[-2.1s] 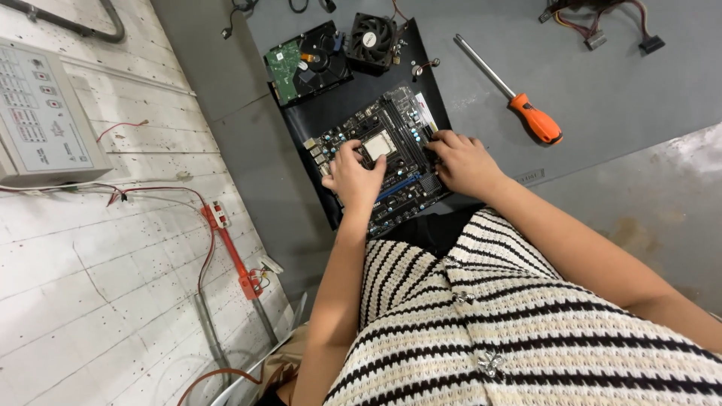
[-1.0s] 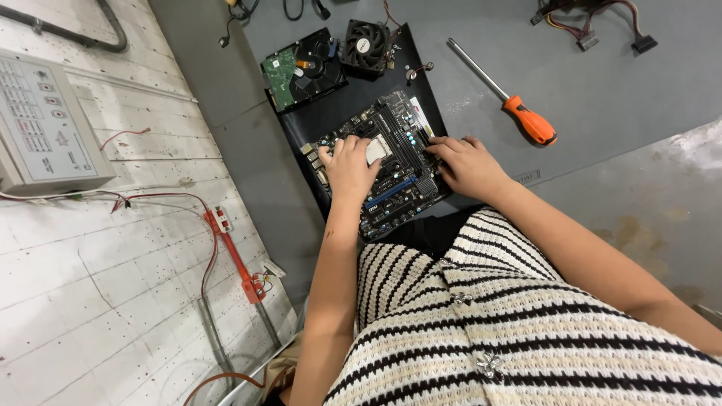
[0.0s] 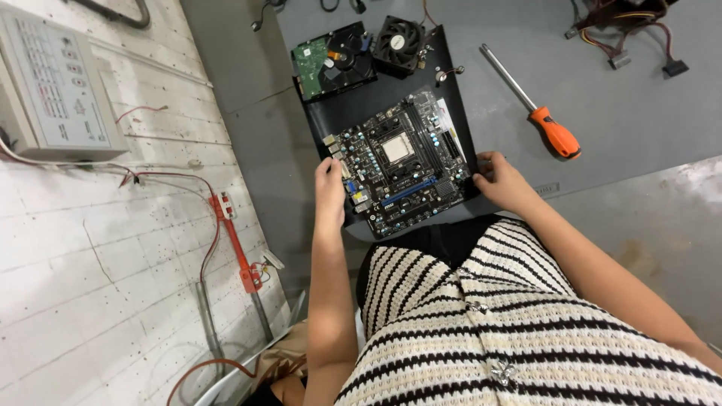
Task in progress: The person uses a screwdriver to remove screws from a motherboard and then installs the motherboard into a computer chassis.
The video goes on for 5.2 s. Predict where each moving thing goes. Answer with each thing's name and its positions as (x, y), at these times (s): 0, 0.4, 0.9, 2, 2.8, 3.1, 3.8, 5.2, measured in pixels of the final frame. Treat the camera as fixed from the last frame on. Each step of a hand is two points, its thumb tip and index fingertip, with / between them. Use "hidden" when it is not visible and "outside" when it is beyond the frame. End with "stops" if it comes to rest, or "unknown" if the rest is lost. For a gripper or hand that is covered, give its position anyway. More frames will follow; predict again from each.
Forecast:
orange-handled screwdriver: (536, 113) (536, 113) (536, 113) (500, 99) (470, 60) (469, 75) stops
multicoloured power supply cable bundle: (620, 20) (620, 20) (620, 20) (620, 20) (620, 20) outside outside outside
left hand: (334, 159)/(329, 160) (330, 147)/(330, 159) (354, 161)/(333, 164) (552, 145)/(556, 133) (538, 65)/(524, 24) outside outside outside
right hand: (475, 176)/(480, 158) (471, 176)/(480, 157) (512, 156)/(513, 136) (648, 29)/outside outside outside outside outside

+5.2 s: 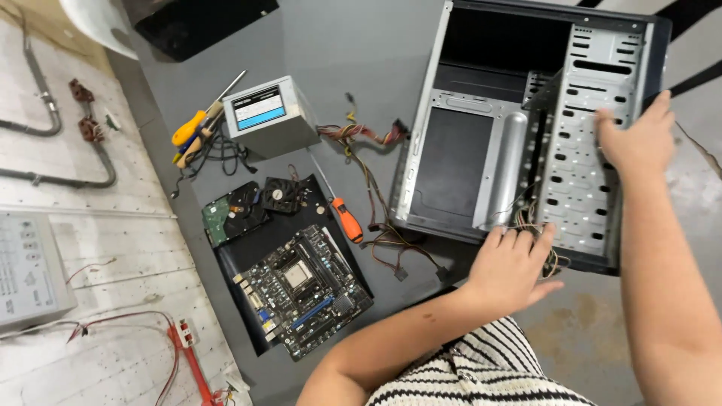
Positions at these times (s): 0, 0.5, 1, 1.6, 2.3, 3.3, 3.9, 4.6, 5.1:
black motherboard: (301, 290) (301, 290) (301, 290) (301, 290) (301, 290) (301, 290) (299, 290) (283, 303) (263, 296)
open black computer chassis: (530, 135) (557, 159) (562, 163) (568, 168) (530, 186) hidden (476, 193) stops
multicoloured power supply cable bundle: (361, 147) (357, 151) (368, 157) (352, 83) (350, 94) stops
left hand: (559, 283)/(550, 225) (439, 263)/(416, 230) (341, 153)/(373, 135) (324, 71)/(313, 54) (382, 221)/(382, 184) (234, 314)/(244, 302) (247, 262)/(248, 254) (234, 269)/(240, 276) (146, 326)/(167, 296)
right hand: (604, 109)/(670, 94) (637, 67)/(653, 42) unknown

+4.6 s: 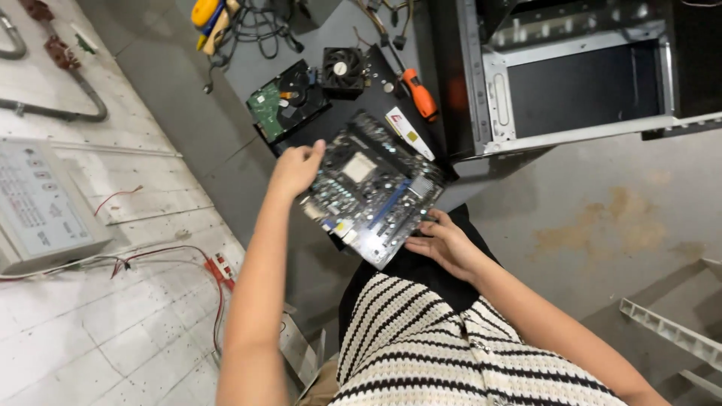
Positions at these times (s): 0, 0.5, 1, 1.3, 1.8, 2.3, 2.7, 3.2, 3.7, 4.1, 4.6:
black motherboard: (368, 187) (383, 152) (630, 70) (616, 87) (599, 72) (558, 89) (553, 93) (557, 94) (554, 90) (541, 105) (544, 101)
left hand: (325, 141)/(320, 159) (288, 164)/(285, 148) (607, 53)/(543, 70) (604, 69)/(546, 89) (585, 43)/(529, 69) (538, 75)/(496, 101) (532, 78)/(493, 105) (542, 69)/(503, 92) (534, 74)/(484, 94) (502, 98)/(484, 114) (508, 85)/(497, 102)
right hand: (419, 227)/(427, 210) (502, 208)/(492, 158) outside outside (693, 21)/(692, 18) (632, 44)/(646, 36) (626, 54)/(639, 45) (623, 58)/(635, 53) (629, 35)/(638, 45) (617, 19)/(619, 27) (617, 52)/(623, 49)

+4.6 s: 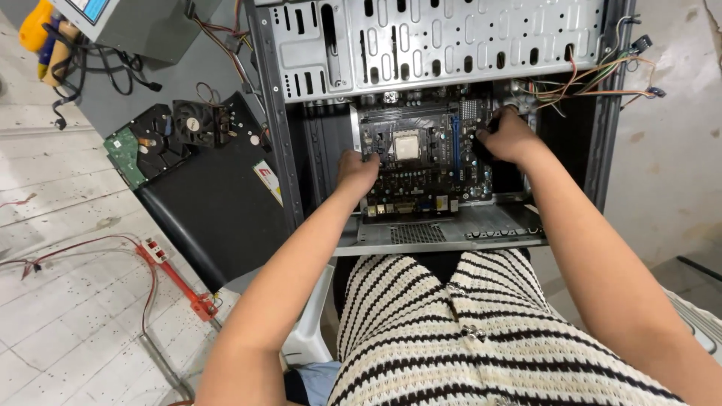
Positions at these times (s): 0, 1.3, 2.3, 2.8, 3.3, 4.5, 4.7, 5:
left hand: (372, 155)/(368, 164) (377, 142)/(364, 144) (370, 139)/(359, 142) (383, 150)/(363, 135) (451, 203)/(452, 202) (434, 225)/(441, 228) (430, 220)/(442, 221) (424, 222)/(440, 196)
right hand: (481, 132)/(495, 122) (481, 133)/(500, 124) (477, 146)/(498, 127) (478, 147)/(498, 126) (476, 145)/(494, 123) (471, 156)/(497, 119) (472, 153)/(500, 125) (487, 163)/(481, 162)

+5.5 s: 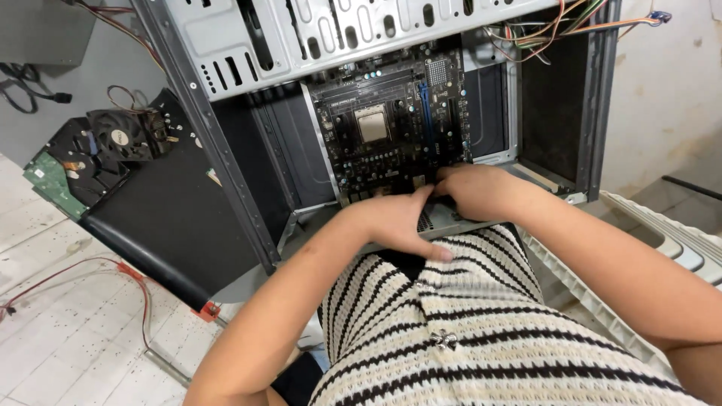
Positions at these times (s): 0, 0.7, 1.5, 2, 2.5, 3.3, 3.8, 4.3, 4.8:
left hand: (458, 248)/(430, 191) (423, 244)/(420, 205) (433, 226)/(424, 178) (440, 173)/(423, 176) (354, 147)/(358, 151) (340, 108)/(332, 93) (356, 100)/(333, 85) (321, 217)/(323, 205) (376, 227)/(374, 213)
right hand: (463, 194)/(444, 202) (446, 190)/(434, 198) (440, 190)/(444, 197) (443, 188)/(452, 199) (464, 108)/(479, 78) (445, 112)/(472, 66) (445, 109)/(466, 70) (406, 96)/(424, 53) (386, 105)/(379, 42)

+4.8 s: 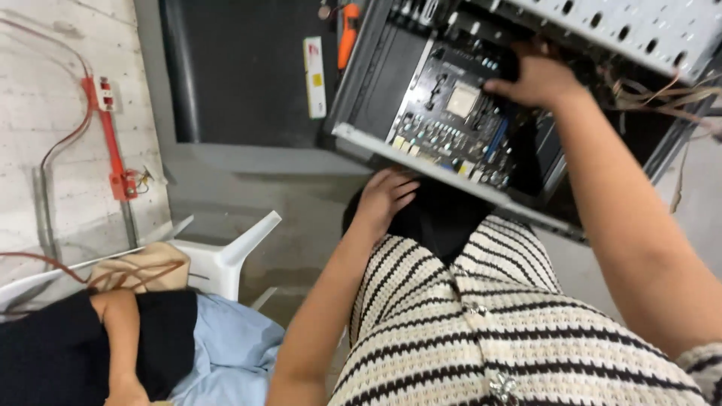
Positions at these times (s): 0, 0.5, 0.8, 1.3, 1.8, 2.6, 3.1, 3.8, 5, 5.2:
black motherboard: (468, 115) (466, 115) (469, 101) (471, 108) (478, 106) (501, 85) (498, 85) (502, 89) (499, 87) (496, 90)
left hand: (401, 177)/(403, 169) (456, 193)/(455, 185) (476, 190)/(470, 189) (477, 192)/(468, 196) (380, 173)/(369, 159) (452, 57)/(425, 68) (452, 56)/(421, 65) (444, 54)/(435, 61) (455, 51)/(434, 59) (451, 52)/(430, 56)
right hand: (486, 88)/(511, 45) (493, 86)/(503, 44) (519, 56)/(522, 37) (509, 75)/(511, 43) (522, 62)/(537, 37) (537, 112)/(550, 121) (535, 118)/(546, 124) (528, 125)/(552, 120) (519, 139)/(544, 132) (520, 140)/(544, 132)

